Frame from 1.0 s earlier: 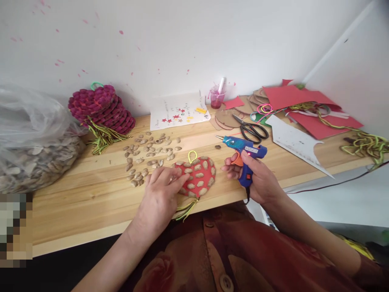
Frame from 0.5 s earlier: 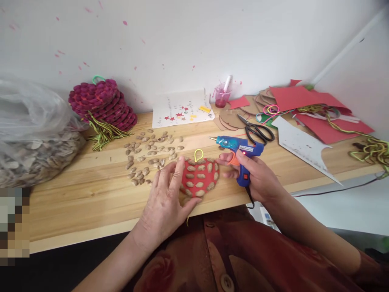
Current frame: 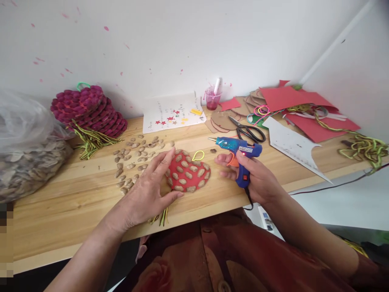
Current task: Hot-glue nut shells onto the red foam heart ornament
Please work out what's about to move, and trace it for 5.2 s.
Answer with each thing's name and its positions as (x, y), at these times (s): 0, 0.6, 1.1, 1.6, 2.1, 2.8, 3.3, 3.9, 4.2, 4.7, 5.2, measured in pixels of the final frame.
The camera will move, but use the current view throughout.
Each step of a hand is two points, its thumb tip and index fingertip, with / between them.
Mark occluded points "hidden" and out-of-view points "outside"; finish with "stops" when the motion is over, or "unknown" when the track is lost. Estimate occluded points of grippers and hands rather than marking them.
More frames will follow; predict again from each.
blue hot glue gun: (242, 152) (248, 150) (239, 140) (244, 144) (242, 144) (240, 146) (241, 145) (238, 146) stops
left hand: (179, 188)/(177, 148) (160, 172)/(161, 148) (171, 160)/(174, 157) (201, 148)/(206, 151) (139, 156)/(142, 154) (124, 168)/(127, 167) (120, 182)/(127, 180) (127, 179)/(127, 180) (122, 178)/(126, 178) (118, 178)/(124, 177) (125, 172)/(127, 172)
right hand: (236, 150)/(228, 155) (239, 148)/(232, 153) (232, 135)/(224, 141) (240, 138)/(232, 148) (237, 142)/(229, 148) (234, 145)/(226, 150) (237, 147)/(229, 148) (234, 145)/(227, 151) (231, 146)/(227, 151) (233, 146)/(228, 150) (230, 146)/(228, 147)

